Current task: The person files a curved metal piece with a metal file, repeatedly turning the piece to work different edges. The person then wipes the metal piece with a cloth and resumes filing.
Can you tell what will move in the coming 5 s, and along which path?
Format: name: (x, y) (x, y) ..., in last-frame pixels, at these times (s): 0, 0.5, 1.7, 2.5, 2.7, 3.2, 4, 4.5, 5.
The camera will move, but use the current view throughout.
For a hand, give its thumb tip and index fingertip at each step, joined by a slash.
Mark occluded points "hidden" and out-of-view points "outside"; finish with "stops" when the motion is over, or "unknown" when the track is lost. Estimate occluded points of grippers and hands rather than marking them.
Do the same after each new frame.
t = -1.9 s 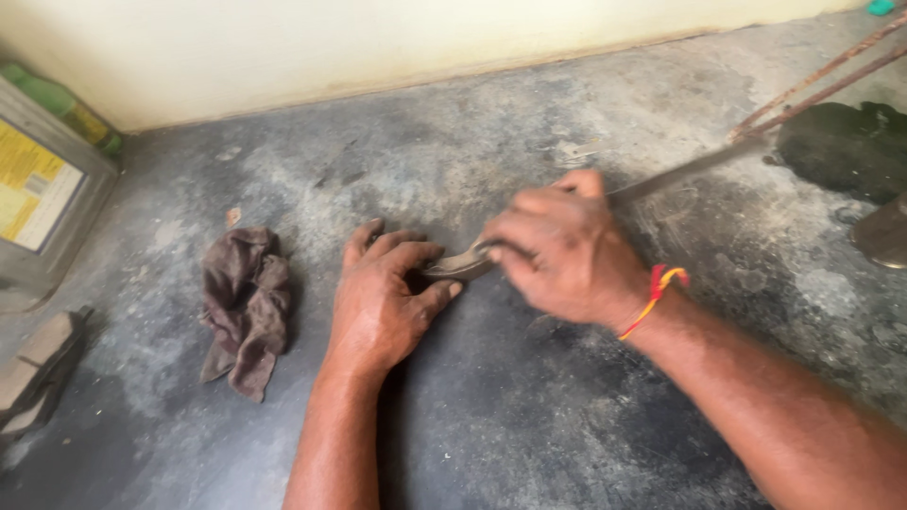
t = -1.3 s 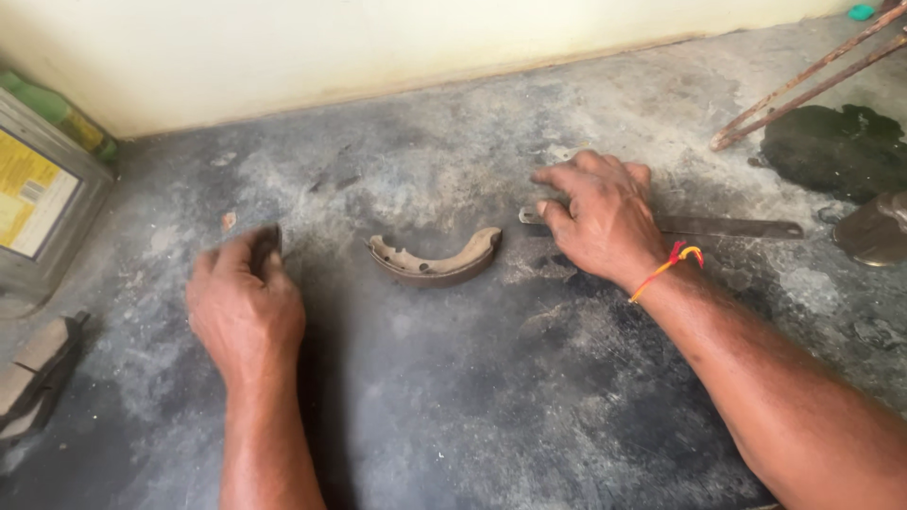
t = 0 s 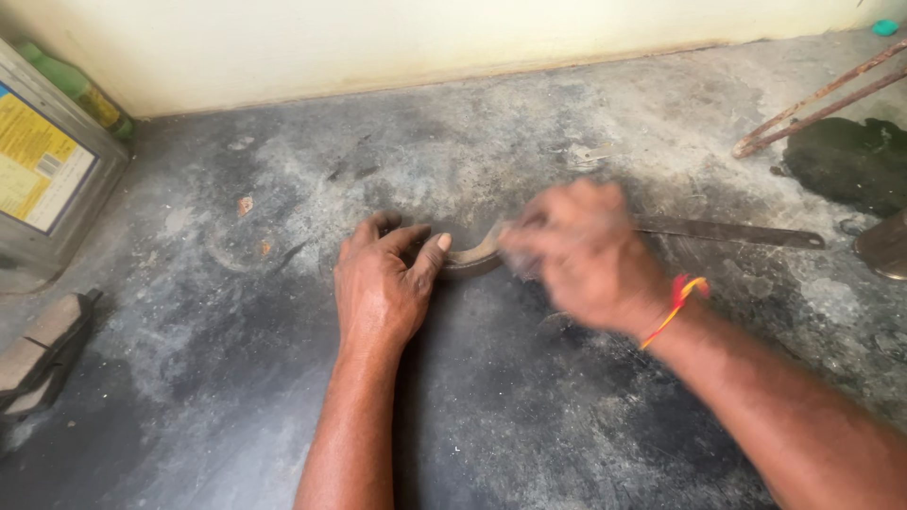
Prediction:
curved metal brake shoe: (455, 264) (462, 273) (483, 266) (479, 242) (480, 243) (481, 241) (478, 239) (477, 235) (482, 198)
dirty purple-grey cloth: (520, 258) (541, 246) (514, 251) (512, 238) (511, 244) (474, 297) (458, 316) (490, 302) (494, 260)
left hand: (447, 243)/(423, 234) (437, 267)/(423, 250) (466, 297)/(452, 262) (470, 294)/(452, 263) (463, 301)/(454, 259) (463, 295)/(456, 261) (448, 295)/(455, 261) (456, 298)/(456, 264) (468, 263)/(463, 239)
right hand: (535, 241)/(514, 262) (555, 243)/(528, 224) (534, 254)/(506, 225) (528, 254)/(507, 206) (515, 263)/(503, 211) (484, 308)/(475, 281) (471, 323)/(459, 318) (481, 296)/(464, 286) (508, 260)/(488, 194)

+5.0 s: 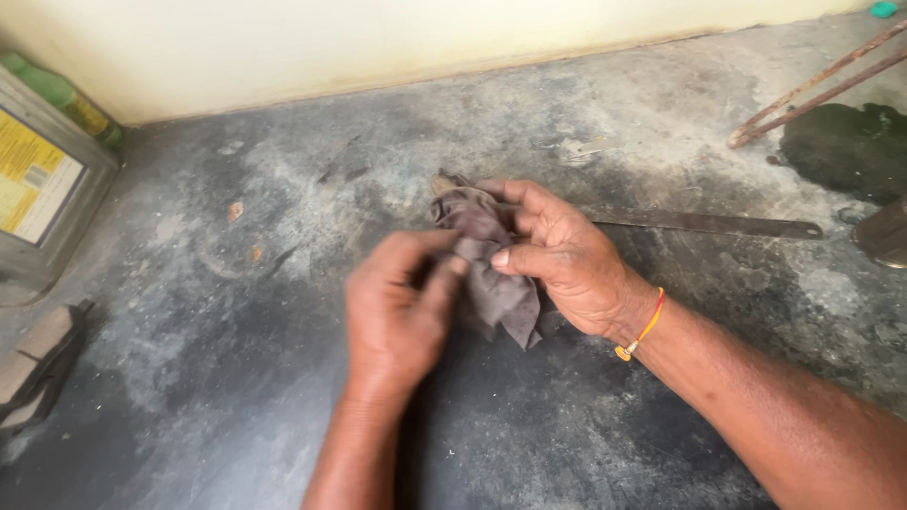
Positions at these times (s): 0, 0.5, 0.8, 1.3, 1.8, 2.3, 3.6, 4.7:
long flat metal file blade: (677, 220) (677, 220) (677, 220) (677, 220) (677, 220) (677, 220) (677, 220) (694, 230)
dirty purple-grey cloth: (485, 259) (463, 265) (519, 271) (515, 266) (483, 284) (489, 269) (517, 245) (322, 273)
left hand: (460, 262)/(455, 238) (407, 247)/(403, 223) (511, 265)/(501, 197) (539, 264)/(495, 186) (428, 225)/(436, 199) (522, 263)/(452, 191) (521, 252)/(507, 216) (437, 232)/(401, 202)
right hand: (500, 258)/(479, 192) (496, 235)/(475, 235) (542, 187)/(490, 216) (548, 183)/(504, 228) (510, 257)/(448, 223) (509, 260)/(458, 200) (509, 233)/(498, 149) (567, 222)/(572, 205)

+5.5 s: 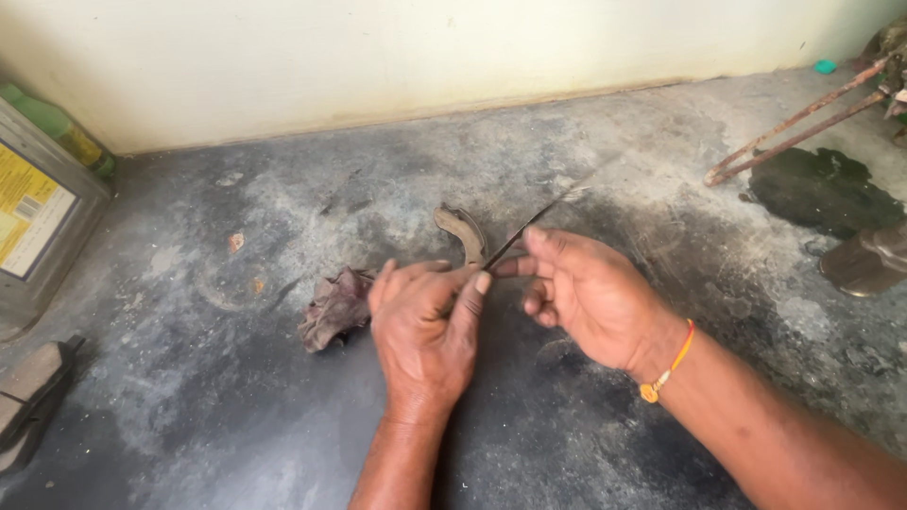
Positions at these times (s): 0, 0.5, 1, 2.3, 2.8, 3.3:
curved metal brake shoe: (473, 248) (479, 268) stops
long flat metal file blade: (554, 204) (604, 142) (583, 126) (566, 141) (549, 161) (534, 173)
left hand: (486, 278)/(474, 270) (500, 313)/(453, 256) (495, 316)/(469, 270) (491, 310)/(467, 276) stops
right hand: (536, 232)/(522, 252) (563, 182)/(553, 155) (548, 179)/(539, 143) (526, 202)/(520, 174) (519, 207)/(512, 184) (496, 221)/(496, 200)

